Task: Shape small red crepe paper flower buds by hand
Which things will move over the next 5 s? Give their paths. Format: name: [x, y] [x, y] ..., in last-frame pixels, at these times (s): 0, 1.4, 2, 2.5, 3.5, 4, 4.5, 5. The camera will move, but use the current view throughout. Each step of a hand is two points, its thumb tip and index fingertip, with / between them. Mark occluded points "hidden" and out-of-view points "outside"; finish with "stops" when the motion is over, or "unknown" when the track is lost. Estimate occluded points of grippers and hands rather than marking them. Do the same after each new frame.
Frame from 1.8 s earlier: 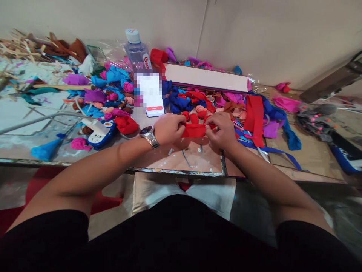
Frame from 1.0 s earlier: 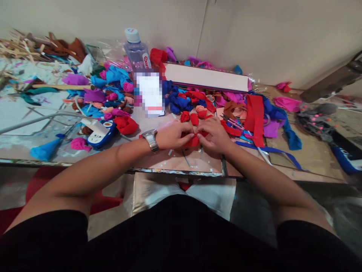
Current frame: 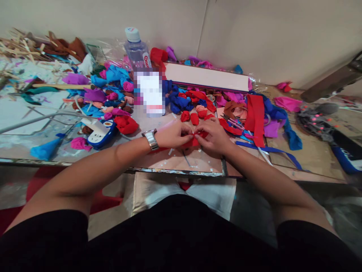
left hand: [192, 138]/[187, 143] [192, 134]/[189, 138] [192, 135]/[191, 136] stops

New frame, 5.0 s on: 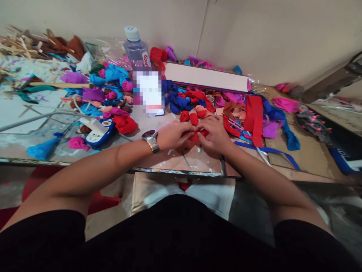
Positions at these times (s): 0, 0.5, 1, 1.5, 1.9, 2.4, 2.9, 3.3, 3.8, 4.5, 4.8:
red crepe paper strip: [195, 138] [195, 137] [193, 140] [189, 142] [187, 141] [187, 141] [188, 141] [190, 140] [192, 138] stops
left hand: [192, 134]/[191, 136] [189, 134]/[190, 136] [193, 137]/[187, 142] [187, 136]/[187, 140] [190, 133]/[188, 139] [194, 133]/[187, 139] [192, 135]/[188, 139] [192, 135]/[190, 139] [189, 134]/[190, 135] stops

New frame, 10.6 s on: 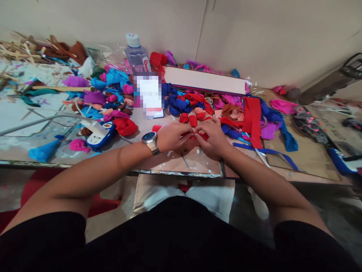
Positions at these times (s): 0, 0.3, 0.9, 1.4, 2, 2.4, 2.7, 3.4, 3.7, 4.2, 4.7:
left hand: [191, 135]/[191, 135] [191, 134]/[191, 134] [191, 135]/[192, 136] [186, 136]/[190, 133] [187, 136]/[191, 132] [185, 134]/[187, 132] [184, 132]/[185, 130] [192, 137]/[190, 142] [193, 138]/[190, 143] [190, 139]/[194, 142] [194, 136]/[191, 140]

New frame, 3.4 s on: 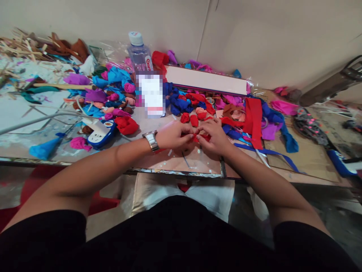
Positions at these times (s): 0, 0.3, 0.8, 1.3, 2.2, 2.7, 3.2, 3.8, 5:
left hand: [193, 137]/[191, 141] [194, 138]/[191, 143] [192, 139]/[195, 141] [195, 136]/[192, 140] [193, 133]/[191, 134] [192, 137]/[192, 136] [190, 139]/[191, 137] stops

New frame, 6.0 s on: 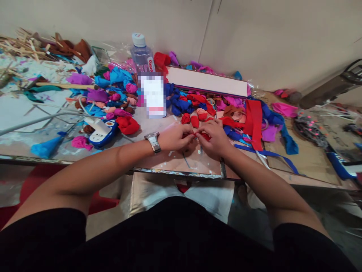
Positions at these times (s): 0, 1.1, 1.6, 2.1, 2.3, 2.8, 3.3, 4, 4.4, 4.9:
red crepe paper strip: [196, 136] [197, 136] [187, 140] [188, 141] [195, 138] [196, 135] [188, 141] [197, 135] [203, 135] [205, 136]
left hand: [194, 137]/[192, 141] [195, 137]/[191, 142] [198, 133]/[194, 139] [198, 136]/[192, 141] [196, 136]/[191, 142] [196, 138]/[192, 142] [199, 137]/[194, 140] [193, 136]/[192, 138] [190, 134]/[192, 135] [191, 134]/[192, 134]

